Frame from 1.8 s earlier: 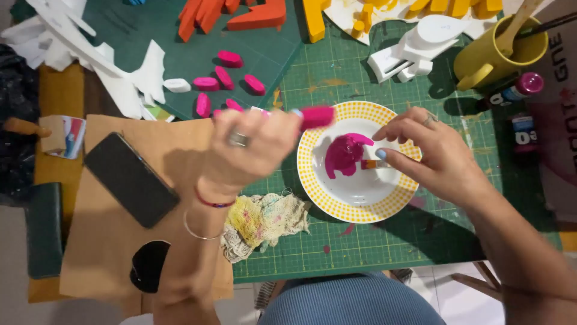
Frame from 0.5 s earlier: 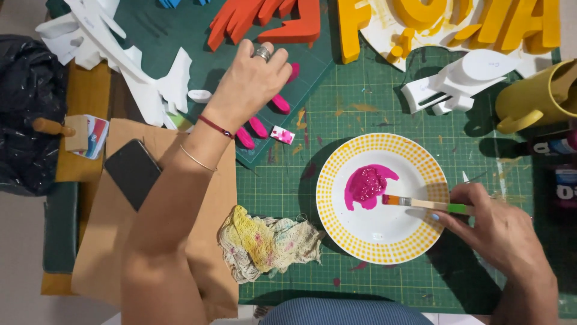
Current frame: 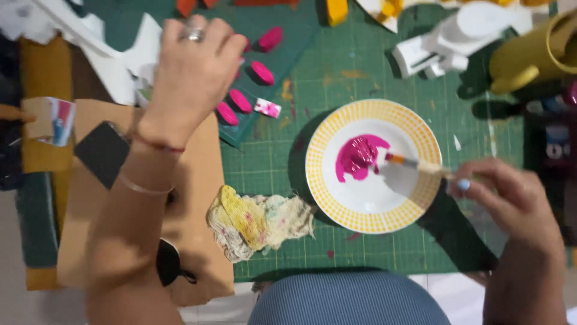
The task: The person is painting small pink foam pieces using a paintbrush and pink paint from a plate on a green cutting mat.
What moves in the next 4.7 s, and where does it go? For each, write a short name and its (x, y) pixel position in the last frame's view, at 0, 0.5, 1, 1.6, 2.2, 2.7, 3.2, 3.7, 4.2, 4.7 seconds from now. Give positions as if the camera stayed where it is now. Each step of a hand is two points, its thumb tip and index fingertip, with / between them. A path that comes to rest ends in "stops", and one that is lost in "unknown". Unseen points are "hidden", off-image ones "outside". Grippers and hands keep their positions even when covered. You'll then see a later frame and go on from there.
wooden-handled paintbrush: (431, 169) (418, 144) (263, 24) (250, 31) (247, 30) (254, 25) (259, 37) (264, 36) (240, 17) (248, 19)
left hand: (243, 55)/(235, 44) (186, 63)/(185, 49) (207, 24)/(215, 21) (208, 37)/(227, 34) (207, 34)/(224, 31) (202, 38)/(225, 32) (201, 37)/(223, 30) (202, 37)/(224, 32) (199, 40)/(216, 34) (194, 44)/(217, 40)
right hand: (461, 187)/(461, 181) (432, 151)/(433, 151) (267, 29)/(267, 23) (255, 37)/(254, 31) (251, 34)/(251, 31) (257, 30)/(256, 26) (265, 40)/(259, 33) (271, 40)/(264, 33) (243, 16)/(241, 14) (253, 20)/(250, 18)

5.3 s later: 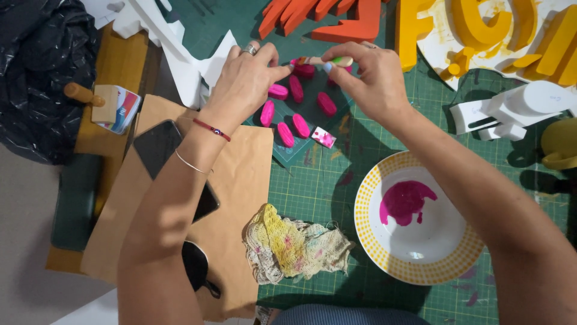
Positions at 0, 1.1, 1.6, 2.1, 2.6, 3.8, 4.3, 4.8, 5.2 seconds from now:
wooden-handled paintbrush: (322, 61) (350, 73) (327, 88) (338, 81) (397, 93) (483, 192) (483, 194) (491, 195) (503, 202)
pink oval foam piece: (326, 104) (326, 104) (326, 104) (326, 104) (326, 104) (326, 104) (330, 101) (347, 85) (413, 175)
left hand: (267, 72)/(288, 70) (276, 71)/(290, 68) (274, 71)/(291, 66) (272, 70)/(290, 67) (315, 108)/(305, 85) (331, 110)/(306, 95) (323, 100)/(301, 102) (338, 99)/(335, 83) (386, 184)/(406, 156)
right hand: (329, 63)/(324, 59) (355, 76)/(352, 74) (334, 101)/(328, 93) (345, 88)/(339, 82) (406, 96)/(398, 92) (496, 202)/(497, 198) (496, 203)/(495, 199) (505, 205)/(504, 200) (543, 215)/(530, 207)

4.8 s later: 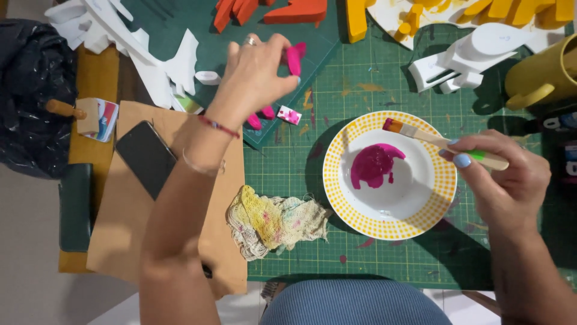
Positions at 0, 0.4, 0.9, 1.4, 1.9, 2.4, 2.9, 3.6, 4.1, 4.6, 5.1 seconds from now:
wooden-handled paintbrush: (444, 144) (453, 147) (449, 146) (432, 166) (428, 163) (451, 152) (436, 158) (427, 160) (428, 172) (395, 173) (382, 181)
pink oval foam piece: (293, 61) (355, 132) (365, 157) (362, 154) (364, 158) (361, 156) (366, 157) (363, 159) (362, 157) (356, 145) (357, 142)
left hand: (295, 77)/(290, 63) (345, 149)/(357, 119) (349, 172)/(364, 144) (351, 172)/(361, 144) (354, 174)/(362, 150) (353, 174)/(360, 146) (354, 178)/(365, 147) (350, 179)/(363, 148) (349, 177)/(362, 149) (343, 163)/(352, 133) (345, 158)/(351, 130)
right hand: (456, 150)/(456, 146) (489, 153)/(479, 148) (482, 150)/(470, 147) (465, 171)/(450, 168) (452, 167)/(439, 167) (480, 154)/(469, 153) (464, 161)/(452, 159) (452, 163)/(440, 164) (456, 177)/(445, 177) (415, 204)/(403, 189) (408, 211)/(386, 198)

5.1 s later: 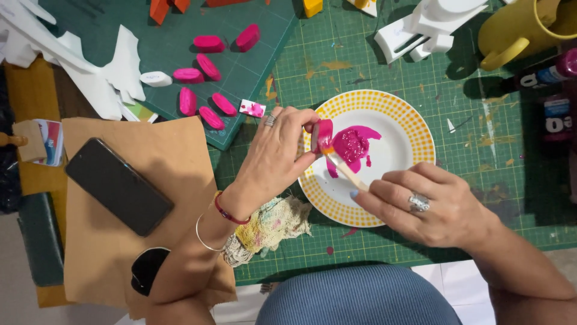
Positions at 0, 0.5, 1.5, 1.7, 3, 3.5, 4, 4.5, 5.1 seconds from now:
wooden-handled paintbrush: (352, 176) (385, 164) (400, 163) (399, 158) (367, 175) (375, 174) (383, 170) (383, 175) (370, 167)
left hand: (315, 150)/(315, 121) (318, 152)/(317, 119) (311, 151)/(314, 120) (310, 150)/(316, 124) (314, 150)/(321, 123) (323, 150)/(312, 124) (321, 143)/(306, 126) (316, 137)/(300, 128) (323, 142)/(309, 135)
right hand: (382, 206)/(358, 194) (409, 184)/(395, 176) (404, 174)/(396, 166) (406, 174)/(398, 165) (373, 197)/(371, 185) (385, 193)/(380, 182) (399, 183)/(387, 176) (395, 190)/(388, 183) (381, 190)/(369, 182)

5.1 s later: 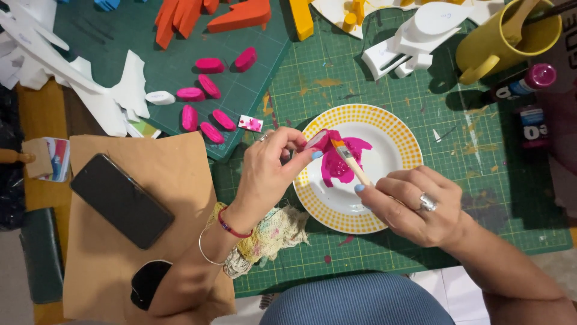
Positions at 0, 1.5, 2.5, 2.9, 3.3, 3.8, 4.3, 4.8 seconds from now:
wooden-handled paintbrush: (360, 173) (408, 139) (418, 129) (404, 153) (398, 160) (392, 151) (407, 151) (394, 167)
left hand: (317, 153)/(303, 147) (314, 159)/(308, 153) (314, 159)/(313, 153) (312, 153)/(309, 144) (313, 155)/(309, 150) (314, 155)/(311, 148) (308, 150)/(306, 144) (305, 148)/(305, 144)
right hand: (371, 195)/(360, 187) (431, 137)/(418, 134) (448, 120)/(435, 121) (420, 156)/(410, 153) (413, 166)/(402, 163) (410, 149)/(397, 147) (425, 152)/(415, 147) (402, 175)/(390, 168)

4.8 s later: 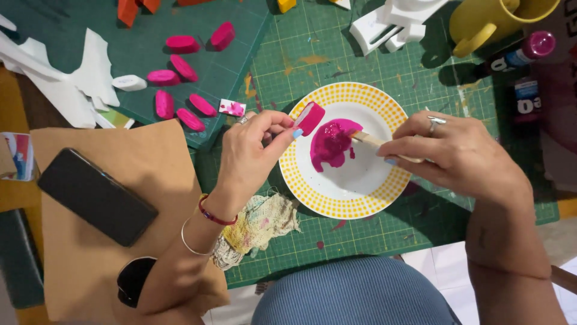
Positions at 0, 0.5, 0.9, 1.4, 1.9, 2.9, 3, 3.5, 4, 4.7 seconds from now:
wooden-handled paintbrush: (386, 148) (387, 153) (394, 144) (390, 140) (377, 147) (387, 145) (387, 140) (386, 142) (392, 152) (374, 158)
pink oval foam piece: (309, 118) (311, 120) (316, 125) (319, 128) (319, 128) (306, 112) (305, 111) (308, 123) (296, 110) (300, 118)
left hand: (291, 132)/(292, 128) (293, 133)/(293, 129) (294, 140)/(296, 134) (300, 142)/(299, 137) (305, 140)/(298, 137) (292, 128)/(289, 121) (290, 126)/(292, 120) (306, 143)/(310, 135) (296, 130)/(297, 125) (293, 131)/(303, 131)
right hand: (394, 157)/(382, 150) (395, 167)/(384, 157) (404, 143)/(398, 144) (404, 137)/(394, 136) (389, 150)/(381, 148) (402, 148)/(391, 146) (403, 142)/(394, 142) (401, 148)/(391, 145) (414, 161)/(405, 155) (391, 166)/(383, 164)

